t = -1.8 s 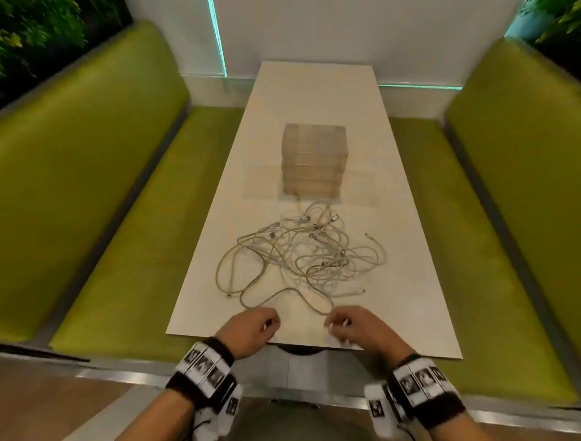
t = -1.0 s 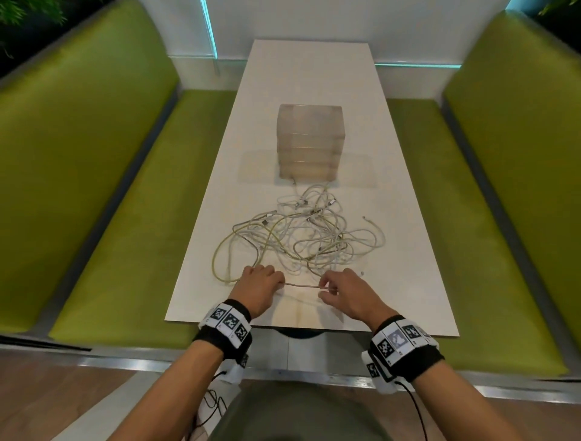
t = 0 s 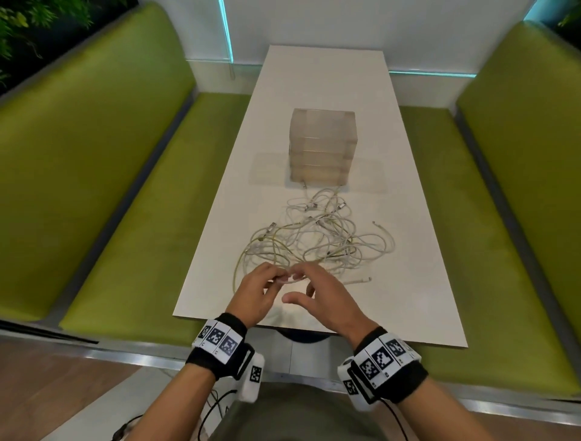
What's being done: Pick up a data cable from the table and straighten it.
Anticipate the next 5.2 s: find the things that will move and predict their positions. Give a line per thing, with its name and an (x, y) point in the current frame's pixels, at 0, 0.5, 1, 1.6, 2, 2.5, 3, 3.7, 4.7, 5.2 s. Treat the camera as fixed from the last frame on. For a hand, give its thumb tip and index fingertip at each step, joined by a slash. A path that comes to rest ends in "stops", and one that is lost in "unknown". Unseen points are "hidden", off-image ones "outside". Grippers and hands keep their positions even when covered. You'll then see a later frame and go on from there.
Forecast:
grey-beige data cable: (286, 276) (286, 288) (292, 293) (294, 269) (296, 256) (282, 268) (289, 269) (288, 274) (300, 291) (275, 271)
left hand: (282, 280)/(290, 277) (253, 258)/(260, 254) (260, 242)/(250, 226) (276, 244)/(279, 228) (295, 251)/(295, 247) (278, 237)/(273, 236) (276, 248)/(297, 260) (212, 225)/(223, 229) (299, 262)/(311, 269) (220, 218)/(234, 225)
right hand: (282, 294)/(287, 275) (319, 320)/(329, 328) (341, 355)/(353, 355) (334, 301)/(341, 307) (275, 277)/(291, 268) (297, 287)/(294, 291) (291, 289)/(287, 289) (345, 280)/(349, 293) (306, 260)/(310, 263) (333, 281)/(331, 291)

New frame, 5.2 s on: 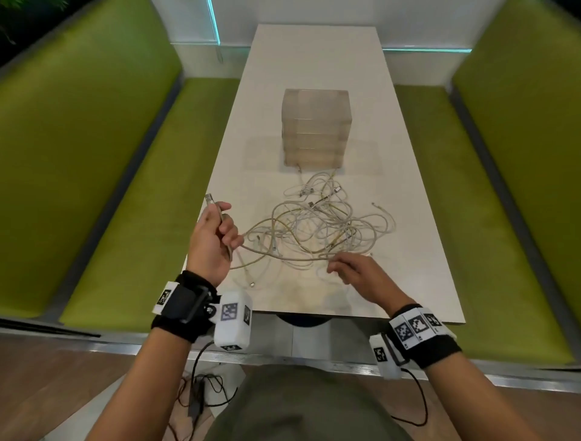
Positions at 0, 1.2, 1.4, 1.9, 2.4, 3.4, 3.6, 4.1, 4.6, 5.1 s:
grey-beige data cable: (272, 256) (281, 267) (297, 246) (280, 213) (294, 228) (292, 229) (293, 239) (290, 300) (274, 305) (280, 295)
left hand: (213, 205)/(229, 211) (265, 224)/(270, 230) (314, 247)/(302, 246) (260, 207)/(266, 219) (313, 223)/(308, 233) (306, 223)/(299, 240) (297, 230)/(297, 250) (284, 259)/(287, 255) (280, 246)/(293, 255) (287, 249)/(301, 249)
right hand: (331, 264)/(330, 274) (315, 239)/(310, 246) (309, 242)/(302, 249) (328, 234)/(326, 237) (307, 245)/(303, 250) (308, 234)/(303, 234) (315, 252)/(309, 238) (310, 304)/(308, 302) (313, 346)/(311, 317) (287, 284)/(290, 254)

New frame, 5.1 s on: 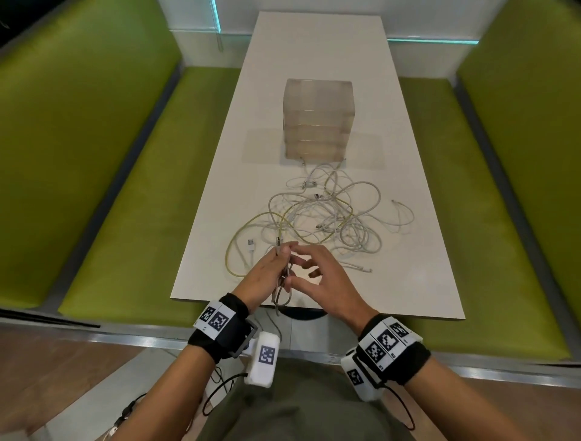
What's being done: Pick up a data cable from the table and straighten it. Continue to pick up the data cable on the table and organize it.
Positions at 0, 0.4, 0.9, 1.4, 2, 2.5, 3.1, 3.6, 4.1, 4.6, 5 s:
grey-beige data cable: (280, 289) (284, 294) (268, 290) (270, 279) (269, 290) (279, 287) (300, 286) (304, 281) (270, 274) (290, 275) (284, 278)
tangle of white and yellowish cables: (321, 216) (321, 216) (321, 216) (321, 216) (321, 216) (321, 210) (317, 211) (323, 210) (318, 208) (311, 198) (315, 196)
left hand: (287, 242)/(301, 243) (286, 243)/(305, 254) (258, 228)/(278, 247) (263, 223)/(279, 236) (259, 232)/(276, 233) (289, 232)/(303, 240) (307, 240)/(327, 243) (297, 228)/(314, 235) (237, 198)/(250, 210) (307, 219)/(308, 225) (298, 213)/(292, 226)
right hand: (286, 278)/(290, 248) (283, 283)/(286, 256) (299, 313)/(301, 299) (271, 288)/(269, 292) (324, 284)/(320, 267) (347, 274)/(331, 277) (311, 244)/(326, 229) (300, 256)/(313, 233) (326, 242)/(328, 249) (301, 221)/(296, 231) (303, 235)/(308, 240)

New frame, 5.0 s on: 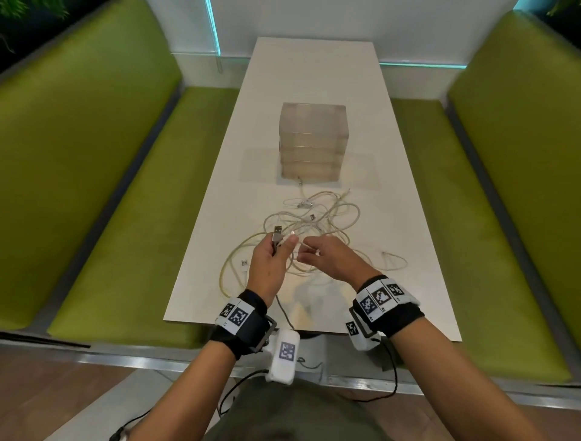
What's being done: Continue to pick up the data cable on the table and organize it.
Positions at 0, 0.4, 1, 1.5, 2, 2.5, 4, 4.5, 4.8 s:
grey-beige data cable: (279, 302) (258, 279) (287, 273) (259, 300) (277, 302) (271, 304) (273, 271) (250, 290) (256, 304)
tangle of white and yellowish cables: (307, 229) (296, 236) (309, 231) (303, 235) (307, 232) (311, 238) (307, 233) (306, 239) (306, 240)
left hand: (293, 235)/(287, 249) (218, 207)/(225, 221) (311, 246)/(301, 257) (266, 225)/(255, 251) (311, 244)/(304, 253) (294, 234)/(287, 246) (281, 190)/(277, 210) (275, 229)/(271, 243) (300, 250)/(302, 260)
right hand: (299, 257)/(303, 262) (322, 234)/(323, 238) (313, 240)/(312, 244) (329, 226)/(318, 223) (314, 236)/(306, 224) (328, 239)/(322, 235) (312, 243)/(312, 243) (318, 231)/(311, 197) (299, 253)/(291, 249)

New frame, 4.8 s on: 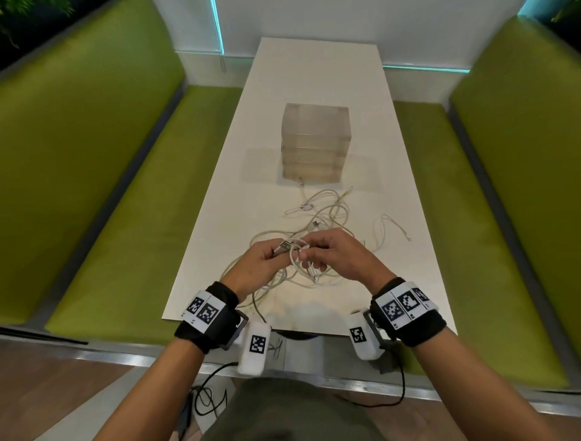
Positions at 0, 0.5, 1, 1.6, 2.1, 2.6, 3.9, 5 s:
grey-beige data cable: (255, 305) (260, 295) (269, 288) (268, 282) (254, 283) (212, 310) (226, 298) (227, 281)
tangle of white and yellowish cables: (307, 241) (310, 245) (316, 246) (317, 247) (316, 246) (307, 246) (311, 243) (304, 240)
left hand: (300, 251)/(302, 261) (255, 223)/(268, 232) (262, 227)/(271, 229) (263, 220)/(269, 222) (253, 230)/(260, 229) (200, 249)/(212, 259) (227, 258)/(235, 262) (202, 221)/(216, 229)
right hand: (299, 254)/(291, 250) (312, 278)/(313, 280) (298, 347)/(294, 336) (285, 315)/(294, 281) (274, 316)/(267, 319) (238, 283)/(250, 285) (255, 268)/(255, 265) (299, 233)/(301, 250)

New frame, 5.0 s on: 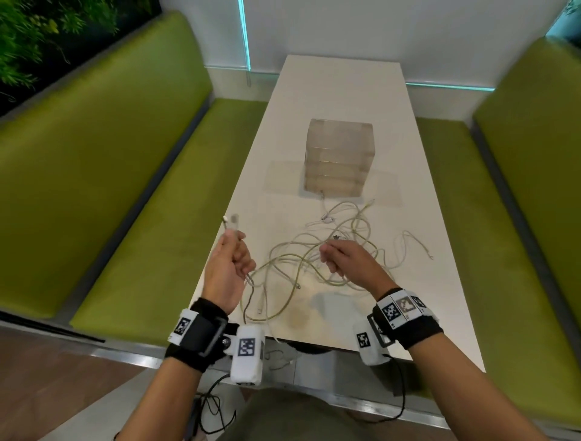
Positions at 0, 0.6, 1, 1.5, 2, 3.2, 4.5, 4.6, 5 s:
grey-beige data cable: (251, 289) (282, 289) (257, 294) (285, 265) (241, 282) (265, 259) (273, 259) (280, 263) (288, 274)
tangle of white and yellowish cables: (327, 253) (338, 248) (329, 250) (336, 247) (320, 249) (322, 254) (323, 257) (324, 257) (328, 260)
left hand: (229, 230)/(243, 238) (286, 233)/(290, 247) (258, 230)/(264, 242) (302, 253)/(307, 255) (227, 227)/(233, 232) (283, 242)/(281, 255) (285, 250)/(285, 256) (291, 258)/(296, 260) (309, 278)/(311, 275)
right hand: (321, 246)/(323, 263) (312, 263)/(318, 270) (325, 244)/(320, 255) (304, 257)/(301, 267) (336, 252)/(335, 261) (334, 250)/(321, 250) (339, 256)/(330, 246) (327, 260)/(318, 239) (311, 277)/(307, 276)

